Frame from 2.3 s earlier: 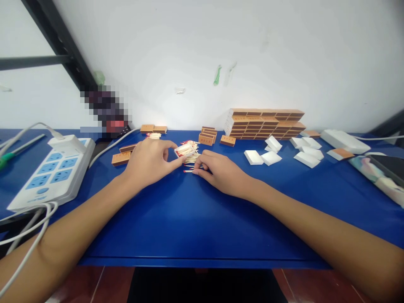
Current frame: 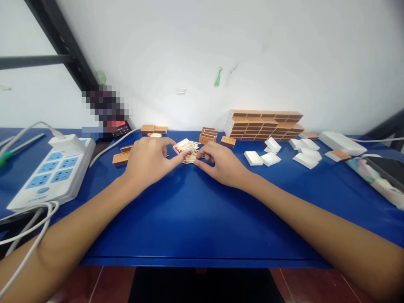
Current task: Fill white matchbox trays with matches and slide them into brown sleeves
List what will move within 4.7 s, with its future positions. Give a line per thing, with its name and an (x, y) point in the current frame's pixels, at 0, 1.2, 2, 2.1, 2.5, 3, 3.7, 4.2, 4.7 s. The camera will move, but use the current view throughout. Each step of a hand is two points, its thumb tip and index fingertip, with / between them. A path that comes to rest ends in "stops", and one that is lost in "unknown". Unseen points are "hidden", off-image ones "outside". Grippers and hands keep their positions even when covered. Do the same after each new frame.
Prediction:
white matchbox tray: (183, 147) (184, 146) (183, 147) (184, 149) (195, 166) (192, 162) (184, 147) stops
red-tipped match: hidden (186, 173) (193, 165) (200, 157) (194, 162) hidden hidden hidden hidden
left hand: (184, 152)/(175, 149) (184, 152)/(176, 148) (185, 152)/(176, 149) (186, 155)/(177, 151) (195, 171)/(191, 166) (191, 168)/(186, 161) (184, 153)/(176, 150) stops
right hand: (198, 161)/(199, 160) (191, 170)/(188, 169) (200, 162)/(202, 165) (206, 156)/(208, 159) (200, 161)/(202, 164) (204, 159)/(204, 161) (198, 164)/(198, 166) (196, 168)/(198, 170) (194, 168)/(194, 167)

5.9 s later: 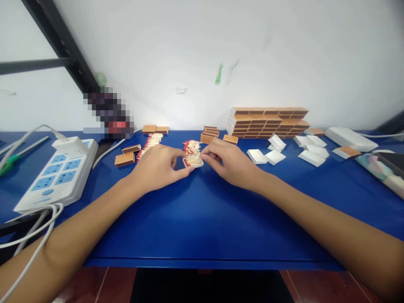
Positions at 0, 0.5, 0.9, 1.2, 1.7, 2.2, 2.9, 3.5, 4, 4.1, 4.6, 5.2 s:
white matchbox tray: (193, 162) (185, 149) (185, 149) (190, 160) (197, 164) (184, 145) (196, 163) (183, 143) (183, 145) stops
red-tipped match: hidden (186, 169) (186, 169) (186, 169) (186, 169) (186, 169) (186, 169) (186, 169) (186, 169) (186, 169) (186, 169) (201, 183)
red-tipped match: hidden hidden hidden hidden hidden hidden hidden hidden (184, 188) (185, 187) (185, 187) (204, 184)
left hand: (191, 167)/(187, 161) (185, 154)/(177, 152) (186, 156)/(177, 152) (191, 164)/(184, 160) (194, 170)/(193, 162) (185, 151)/(176, 148) (195, 169)/(193, 161) (184, 149)/(178, 144) (184, 149)/(177, 146) (184, 150)/(178, 147) (186, 151)/(179, 149) (187, 153)/(180, 149)
right hand: (203, 157)/(203, 162) (197, 166)/(196, 166) (204, 159)/(205, 161) (208, 153)/(209, 156) (205, 159)/(206, 161) (201, 164)/(202, 164) (203, 158)/(203, 160) (199, 162)/(201, 163) (192, 184)/(196, 187) (189, 186)/(190, 185) (198, 167)/(199, 172) (205, 171)/(198, 179)

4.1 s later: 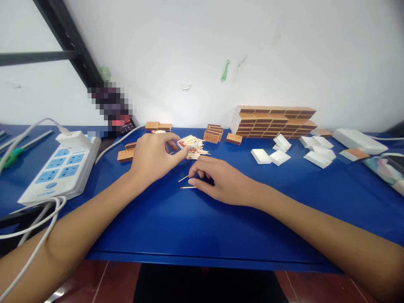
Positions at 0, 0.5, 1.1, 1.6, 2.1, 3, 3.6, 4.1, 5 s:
white matchbox tray: (187, 142) (188, 143) (189, 144) (189, 145) (188, 146) (197, 157) (205, 173) stops
red-tipped match: (184, 178) (184, 178) (204, 182) (201, 183) (201, 183) (213, 173) (207, 166) hidden hidden
red-tipped match: (188, 188) (188, 188) (207, 183) (207, 185) (206, 184) hidden hidden hidden hidden
left hand: (188, 148)/(181, 145) (189, 149)/(182, 147) (190, 151)/(183, 147) (190, 150)/(183, 147) (190, 151)/(183, 147) (197, 163)/(191, 156) (202, 182)/(198, 172) stops
right hand: (192, 184)/(193, 183) (201, 165)/(202, 171) (209, 169)/(201, 177) (216, 180)/(211, 185) (213, 183)/(216, 184) (215, 172)/(220, 177) (212, 164)/(211, 170) (211, 169)/(212, 173) (211, 166)/(212, 169)

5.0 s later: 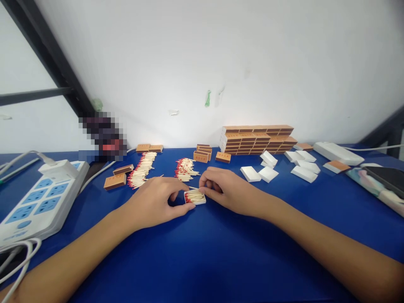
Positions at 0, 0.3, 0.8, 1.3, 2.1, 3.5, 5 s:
right hand: (202, 189)/(204, 192) (203, 189)/(204, 193) (202, 189)/(198, 193) (196, 191)/(193, 192) (201, 200)/(196, 204) (198, 197)/(204, 199) (226, 156)/(233, 157)

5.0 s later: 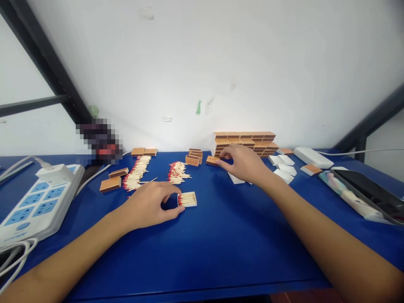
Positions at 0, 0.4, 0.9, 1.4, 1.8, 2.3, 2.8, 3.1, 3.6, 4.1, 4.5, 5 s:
white matchbox tray: (187, 199) (181, 187) (181, 189) (179, 191) (172, 192) (167, 193) hidden hidden hidden hidden hidden hidden
brown matchbox sleeve: (213, 161) (210, 163) (196, 188) (192, 189) (182, 190) (178, 191) (219, 139) (267, 139) (267, 137) hidden hidden hidden
white matchbox tray: (236, 179) (236, 179) (236, 179) (236, 179) (236, 179) (236, 179) (236, 179) (236, 179) (236, 179) (232, 174) (181, 201) (181, 205)
left hand: (182, 207)/(180, 196) (178, 194)/(175, 188) (180, 195)/(179, 185) (184, 200)/(183, 189) (184, 205)/(185, 182) (169, 182)/(187, 178) (173, 172)/(186, 179) (177, 176)/(185, 187) (178, 178)/(185, 189) (182, 181)/(181, 188) (188, 212)/(182, 193) (185, 216)/(178, 201)
right hand: (215, 162)/(222, 162) (212, 169)/(216, 167) (202, 194)/(197, 185) (195, 198)/(192, 183) (188, 201)/(184, 183) (180, 205)/(181, 182) (218, 150)/(222, 137) (267, 144)/(268, 138) (261, 144)/(261, 141) (231, 180)/(241, 179) (191, 200)/(195, 202) (192, 179)/(194, 181)

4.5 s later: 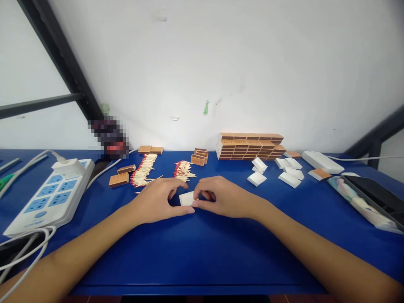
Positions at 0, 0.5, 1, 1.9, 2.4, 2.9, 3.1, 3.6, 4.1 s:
white matchbox tray: (187, 199) (187, 202) (188, 202) (190, 202) (191, 200) (193, 199) (193, 199) (191, 199) (191, 212)
small bunch of matches: hidden (192, 178) (207, 182) (206, 182) (206, 182) (193, 199) (194, 202) (192, 203) (192, 216)
red-tipped match: hidden hidden hidden hidden (205, 179) (206, 179) (206, 179) (193, 200) hidden
left hand: (193, 209)/(187, 191) (190, 214)/(183, 199) (185, 212)/(184, 200) (187, 210)/(185, 201) (185, 211)/(182, 199) (186, 208)/(183, 198) (187, 209)/(183, 199) (185, 207)/(182, 198) (183, 220)/(181, 211)
right hand: (196, 199)/(200, 201) (197, 179)/(199, 180) (214, 183)/(218, 185) (212, 183)/(214, 184) (212, 182)/(214, 185) (200, 190)/(202, 192) (208, 180)/(211, 180) (197, 194)/(199, 197) (185, 183)/(188, 185)

